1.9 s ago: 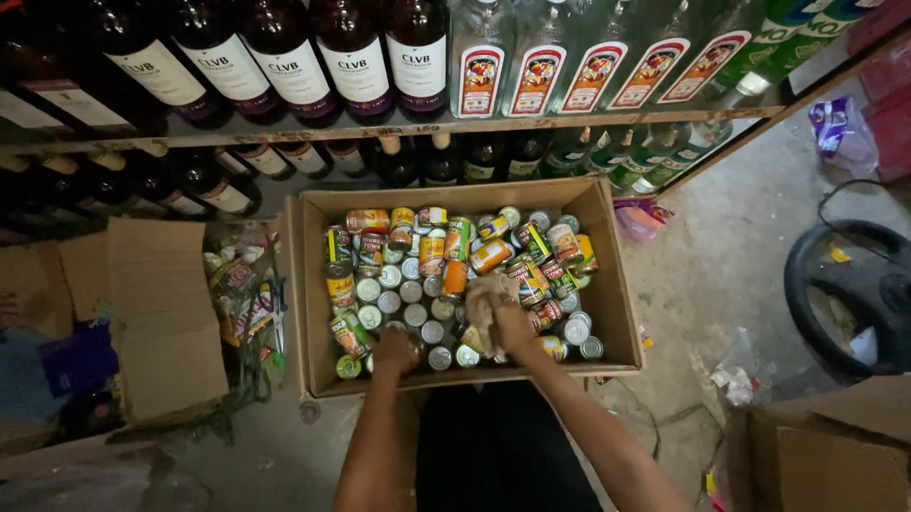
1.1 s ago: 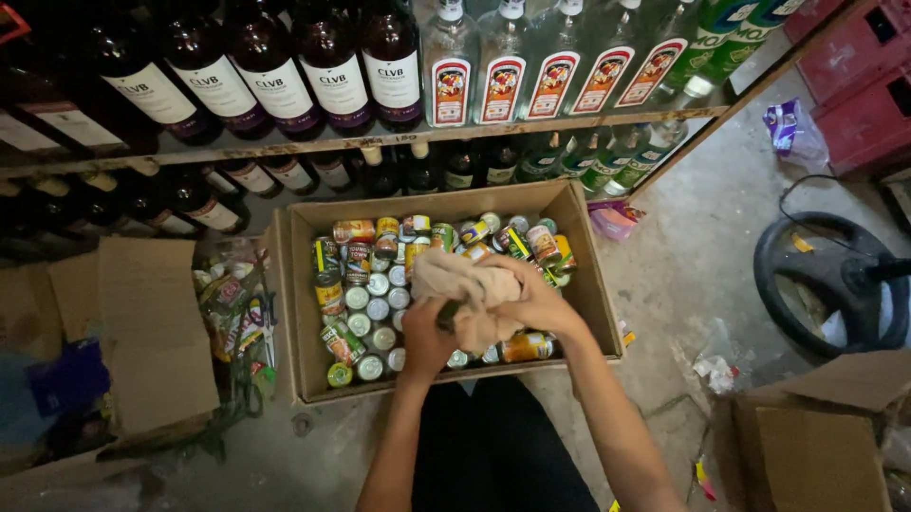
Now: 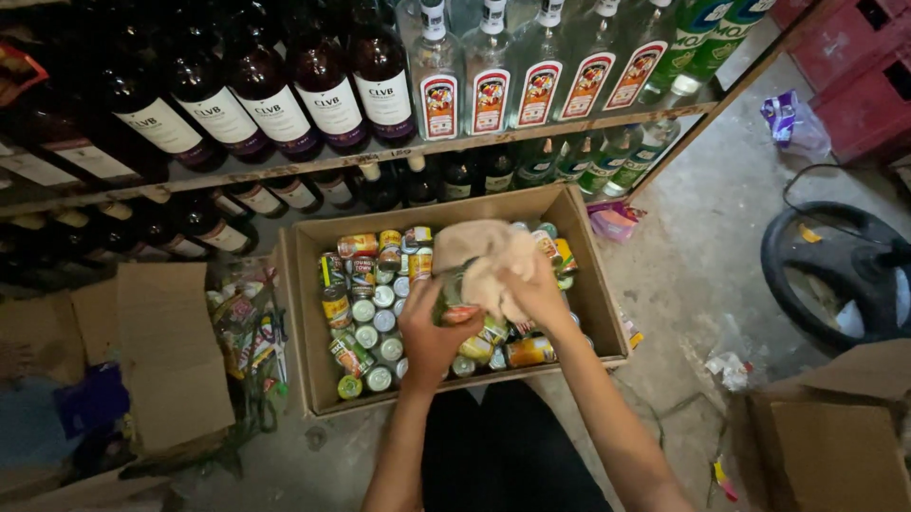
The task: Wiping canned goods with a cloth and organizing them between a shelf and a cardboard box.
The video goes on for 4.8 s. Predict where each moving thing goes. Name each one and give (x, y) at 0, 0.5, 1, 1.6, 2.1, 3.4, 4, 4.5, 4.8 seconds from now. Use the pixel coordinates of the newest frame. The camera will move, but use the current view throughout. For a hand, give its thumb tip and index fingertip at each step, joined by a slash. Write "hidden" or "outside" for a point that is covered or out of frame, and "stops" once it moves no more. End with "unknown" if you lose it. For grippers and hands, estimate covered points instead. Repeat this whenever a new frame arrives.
beige cloth: (487, 262) (455, 262) (474, 251) (458, 262) (455, 255) (475, 252) (451, 264) (448, 273) (462, 279)
green-label can: (458, 296) hidden hidden (433, 270) (431, 252) (444, 277) (435, 277) (428, 278) (437, 289)
left hand: (477, 312)/(453, 278) (432, 291)/(430, 269) (464, 292)/(466, 270) (434, 268)/(448, 257) (411, 256)/(437, 247) (426, 257)/(441, 255) (416, 259)/(439, 252) (417, 265)/(438, 261) (423, 268)/(444, 258)
right hand: (499, 274)/(512, 244) (462, 268)/(464, 247) (479, 255)/(479, 236) (466, 269)/(455, 259) (460, 258)/(452, 245) (472, 277)/(486, 255) (447, 295)/(435, 268) (429, 303)/(434, 263) (443, 286)/(451, 256)

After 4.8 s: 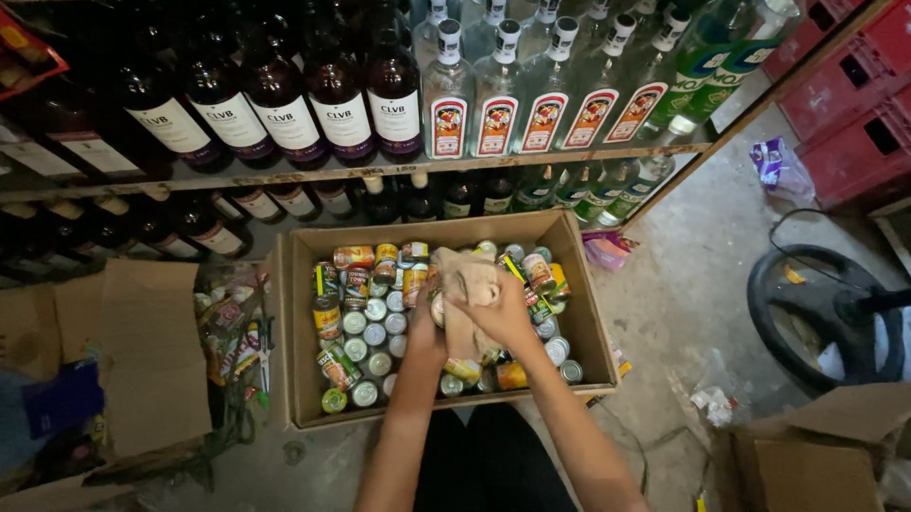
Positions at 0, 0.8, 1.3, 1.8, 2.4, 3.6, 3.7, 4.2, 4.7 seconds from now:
beige cloth: (468, 296) (465, 302) (469, 289) (497, 296) (470, 286) (457, 296) (463, 299) (511, 305) (512, 332)
green-label can: (440, 304) (434, 303) (441, 303) (438, 289) hidden hidden hidden (448, 294) (507, 188)
left hand: (427, 283)/(448, 274) (414, 284)/(442, 273) (426, 280)/(445, 271) (414, 274)/(435, 264) (458, 321)/(446, 284) (412, 283)/(432, 277) (423, 294)/(439, 279) (454, 312)/(430, 276) (467, 206)/(471, 199)
right hand: (450, 302)/(459, 272) (469, 315)/(459, 280) (445, 299)/(456, 271) (481, 310)/(490, 268) (457, 281)/(461, 240) (438, 334)/(433, 289) (448, 309)/(454, 271) (479, 322)/(495, 288) (498, 205)/(536, 164)

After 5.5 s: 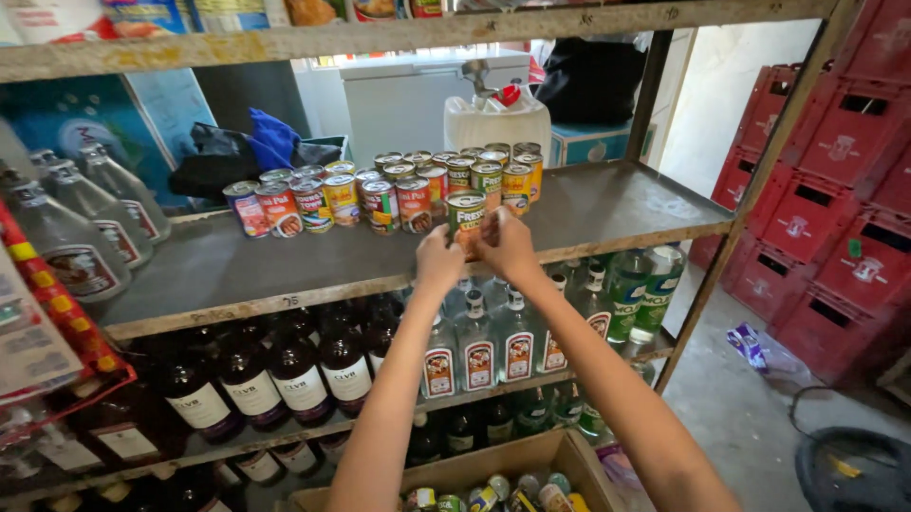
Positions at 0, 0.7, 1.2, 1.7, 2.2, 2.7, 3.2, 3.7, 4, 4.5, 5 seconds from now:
beige cloth: outside outside outside outside outside outside (487, 491) outside outside outside outside
left hand: (453, 238)/(447, 226) (458, 241)/(456, 229) outside outside outside outside outside outside outside outside/(448, 511) outside
right hand: (481, 234)/(493, 222) (484, 254)/(472, 234) outside outside outside/(508, 499) outside (521, 511)/(508, 462) outside/(454, 500) outside/(447, 482) outside/(447, 492) outside

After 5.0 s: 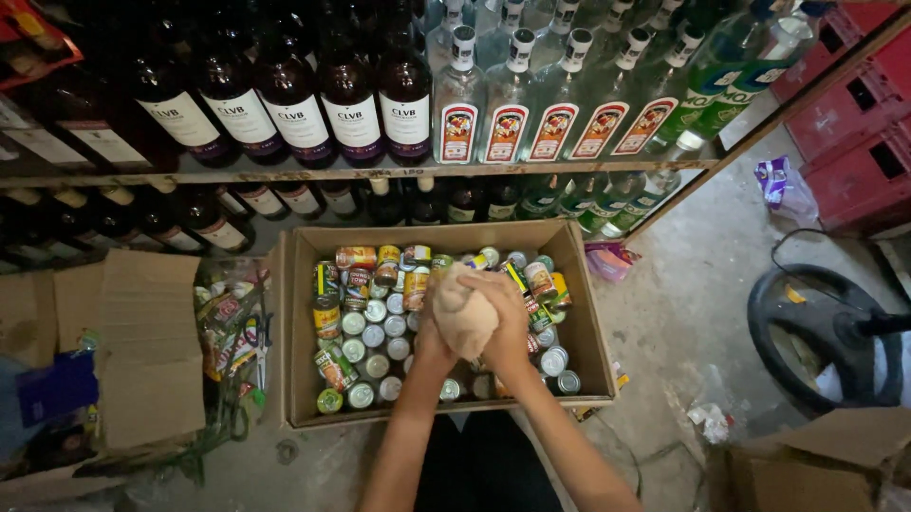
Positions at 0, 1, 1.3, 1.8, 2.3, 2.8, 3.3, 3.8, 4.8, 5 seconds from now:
beige cloth: (464, 309) (472, 299) (508, 301) (471, 290) (450, 303) (457, 297) (484, 280) (542, 255) (496, 340) (496, 340)
yellow 555 can: (436, 295) (430, 284) (432, 288) (440, 297) (444, 291) (448, 285) (452, 279) (471, 307) (444, 290) (454, 208)
left hand: (439, 295)/(446, 276) (413, 281)/(442, 272) (400, 266)/(441, 268) (430, 283)/(451, 277) (417, 281)/(439, 275) (420, 276)/(440, 267) (433, 273)/(456, 268) (456, 302)/(475, 286) (435, 285)/(440, 277) (459, 222)/(439, 194)
right hand: (453, 320)/(458, 283) (473, 328)/(451, 307) (508, 307)/(510, 275) (467, 312)/(469, 276) (457, 316)/(460, 274) (455, 319)/(466, 268) (482, 281)/(487, 253) (519, 255)/(527, 228) (473, 307)/(483, 269) (463, 244)/(473, 188)

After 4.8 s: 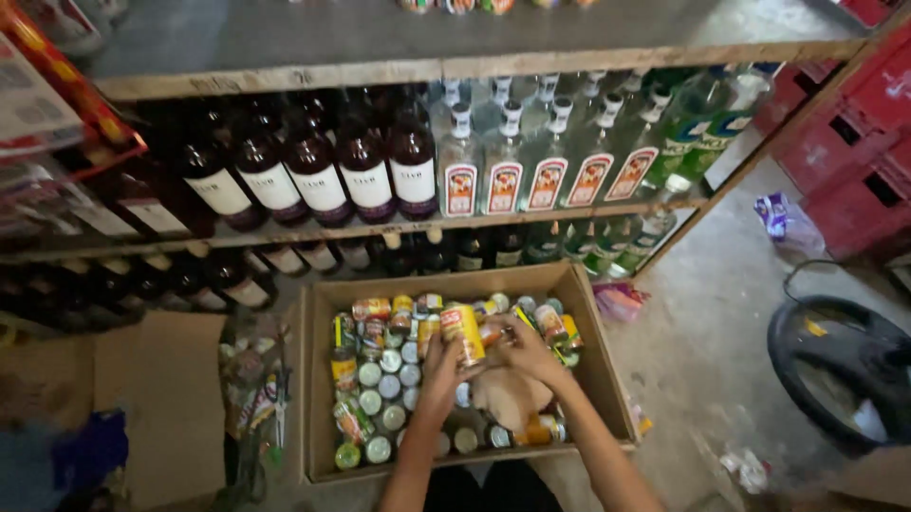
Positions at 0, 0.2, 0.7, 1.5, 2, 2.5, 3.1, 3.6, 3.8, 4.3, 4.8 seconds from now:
beige cloth: (510, 394) (510, 394) (510, 394) (510, 394) (510, 394) (506, 379) (512, 353) (472, 345) (480, 347) (477, 352) (512, 337)
yellow 555 can: (461, 336) (462, 258) outside outside hidden hidden hidden hidden hidden hidden hidden
orange and yellow can: hidden (456, 360) (456, 360) (456, 360) (456, 360) (460, 364) (477, 379) (472, 377) (469, 377) (466, 382) (453, 354)
left hand: (453, 334)/(458, 327) (470, 273)/(451, 251) outside (362, 5)/outside (410, 151)/(419, 146) (463, 371)/(456, 367) (490, 388)/(467, 357) (498, 377)/(484, 349) (503, 387)/(487, 350) (495, 387)/(474, 349) (461, 345)/(452, 331)
right hand: (490, 353)/(496, 317) (474, 291)/(479, 243) (396, 18)/outside (387, 20)/(378, 7) (498, 201)/(481, 192) (528, 399)/(509, 368) (521, 356)/(532, 329) (479, 372)/(473, 333) (480, 356)/(482, 329) (484, 373)/(478, 338) (525, 326)/(517, 321)

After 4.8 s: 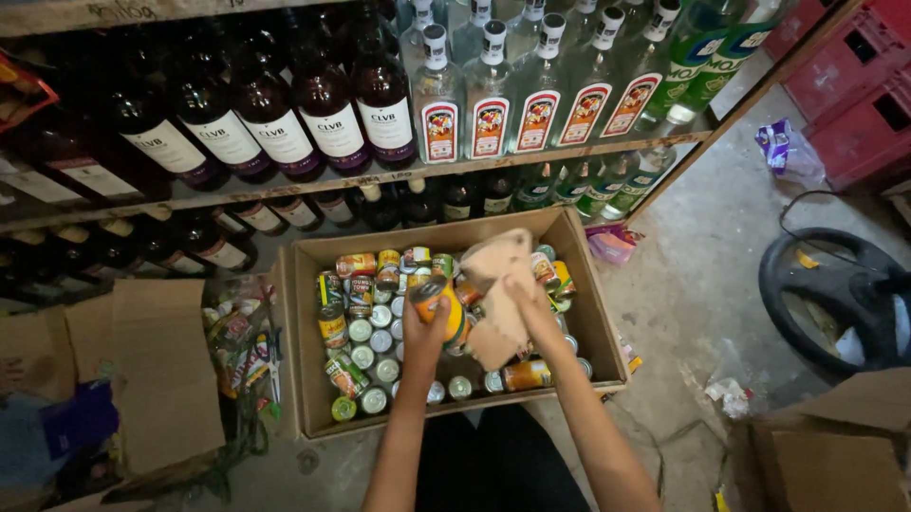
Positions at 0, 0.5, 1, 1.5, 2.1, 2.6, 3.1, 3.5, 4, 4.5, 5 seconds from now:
beige cloth: (500, 289) (457, 281) (462, 288) (468, 290) (474, 250) (446, 246) (438, 278) (449, 281) (446, 252) (460, 264) (490, 333)
orange and yellow can: (438, 307) (431, 308) (437, 304) (438, 298) (450, 297) (428, 269) (432, 303) (436, 306) (452, 316) (451, 316) (426, 268)
left hand: (446, 299)/(436, 284) (437, 301)/(423, 285) (413, 284)/(429, 275) (440, 289)/(440, 285) (466, 290)/(461, 281) (437, 266)/(449, 265) (408, 283)/(433, 267) (415, 278)/(439, 268) (435, 292)/(449, 276) (430, 291)/(444, 296) (426, 251)/(421, 236)
right hand: (513, 277)/(505, 271) (453, 305)/(448, 288) (456, 308)/(467, 277) (458, 321)/(461, 293) (465, 287)/(469, 268) (454, 278)/(440, 265) (449, 296)/(450, 269) (456, 294)/(460, 278) (451, 292)/(448, 252) (463, 291)/(473, 261) (457, 279)/(458, 250)

